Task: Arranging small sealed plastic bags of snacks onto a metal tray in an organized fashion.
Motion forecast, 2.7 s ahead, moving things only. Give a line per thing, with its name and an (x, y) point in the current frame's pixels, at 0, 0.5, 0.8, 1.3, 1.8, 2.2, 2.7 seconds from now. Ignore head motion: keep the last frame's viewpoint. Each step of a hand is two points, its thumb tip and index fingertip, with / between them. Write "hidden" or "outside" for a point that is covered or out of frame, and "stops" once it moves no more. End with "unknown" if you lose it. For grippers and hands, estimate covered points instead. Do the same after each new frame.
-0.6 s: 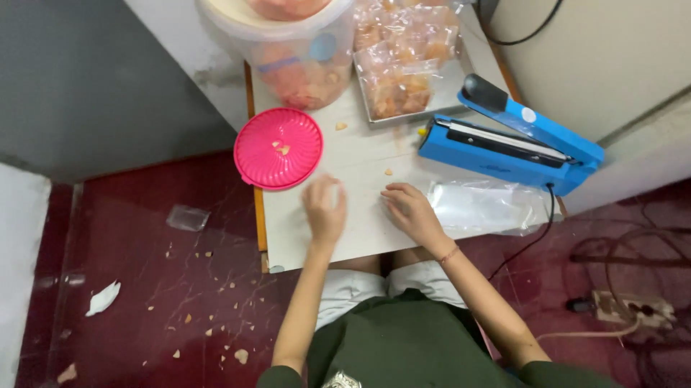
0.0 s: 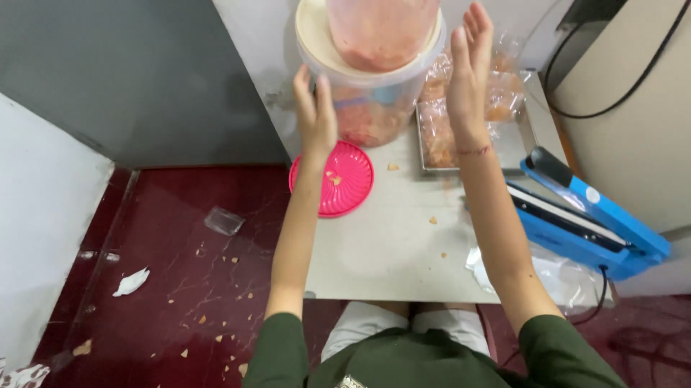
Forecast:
translucent pink tub of chips with tongs: (382, 28) outside outside (397, 213) (412, 199) (412, 187) (412, 187)
left hand: (319, 81)/(305, 66) outside (321, 30)/(301, 1) (362, 261)/(350, 230) (361, 240)/(358, 209) (353, 256)/(345, 234) (467, 276)/(485, 262)
right hand: (460, 32)/(473, 3) outside (460, 57)/(453, 35) (463, 229)/(449, 201) (459, 218)/(461, 195) (491, 243)/(492, 231) (472, 283)/(477, 261)

